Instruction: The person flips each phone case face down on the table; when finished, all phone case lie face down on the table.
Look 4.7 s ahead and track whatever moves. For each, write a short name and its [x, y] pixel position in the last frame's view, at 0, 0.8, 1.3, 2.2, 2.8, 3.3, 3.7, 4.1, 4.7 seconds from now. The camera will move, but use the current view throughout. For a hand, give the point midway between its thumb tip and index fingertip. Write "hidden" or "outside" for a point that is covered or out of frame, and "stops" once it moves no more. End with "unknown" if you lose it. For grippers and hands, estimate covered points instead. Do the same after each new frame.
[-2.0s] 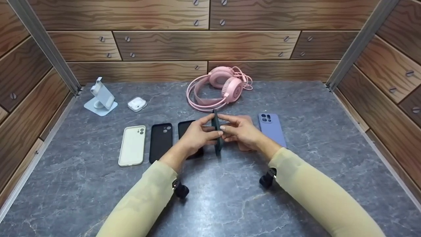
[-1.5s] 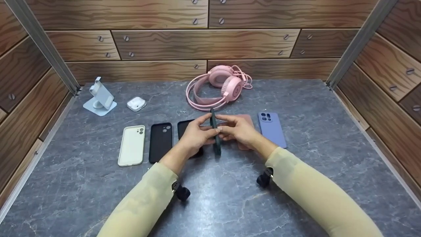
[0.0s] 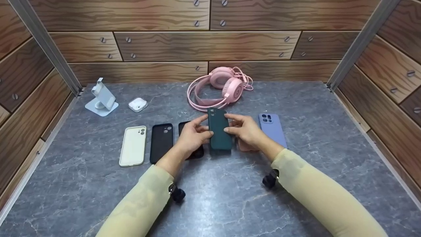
left hand: [217, 126] [217, 129] [216, 130] [218, 134] [218, 138] [198, 129] [190, 132] [190, 134] [190, 137]
right hand: [231, 125] [233, 125] [233, 127] [232, 129] [233, 129] [221, 129] [210, 130] [207, 132] [205, 135]

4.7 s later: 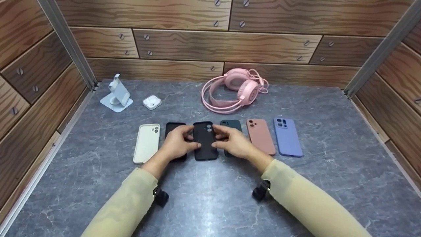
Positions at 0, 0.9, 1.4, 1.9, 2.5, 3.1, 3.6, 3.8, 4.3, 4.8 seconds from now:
left hand: [204, 138] [205, 141] [205, 140] [207, 141] [209, 139] [215, 136] [217, 135] stops
right hand: [219, 137] [219, 137] [220, 134] [221, 133] [222, 133] [220, 131] [219, 130] stops

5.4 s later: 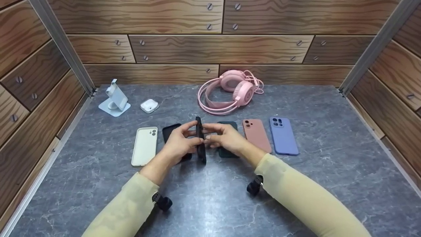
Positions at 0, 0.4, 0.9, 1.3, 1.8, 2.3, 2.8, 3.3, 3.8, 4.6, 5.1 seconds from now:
right hand: [211, 135] [210, 134] [213, 133] [216, 131] [218, 130] [218, 130] [219, 132] [219, 134] stops

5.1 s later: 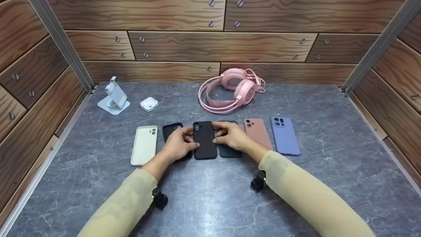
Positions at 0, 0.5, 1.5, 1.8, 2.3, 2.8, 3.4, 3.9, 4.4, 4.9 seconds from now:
left hand: [203, 138] [203, 136] [174, 135] [174, 139] [176, 141] stops
right hand: [219, 135] [219, 134] [199, 133] [195, 136] [195, 141] [193, 143] [193, 142] [193, 139] stops

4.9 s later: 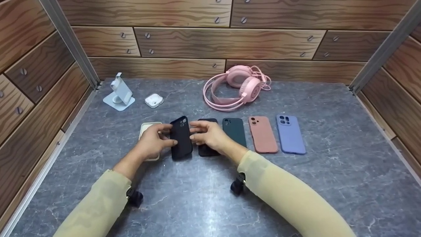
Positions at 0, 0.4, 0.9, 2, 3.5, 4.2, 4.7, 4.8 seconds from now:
left hand: [182, 137] [185, 133] [188, 133] [185, 129] [174, 128] [176, 131] stops

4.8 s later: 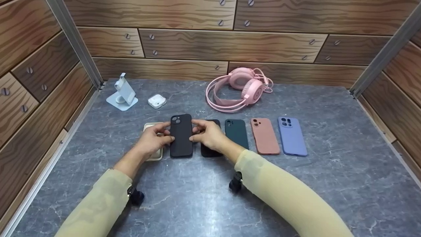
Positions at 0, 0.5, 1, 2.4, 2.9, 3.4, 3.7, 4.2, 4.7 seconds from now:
left hand: [180, 133] [180, 135] [180, 135] [168, 128] [154, 132] [153, 135] [154, 135] [152, 132] [156, 128]
right hand: [198, 133] [198, 134] [198, 135] [188, 130] [175, 132] [170, 136] stops

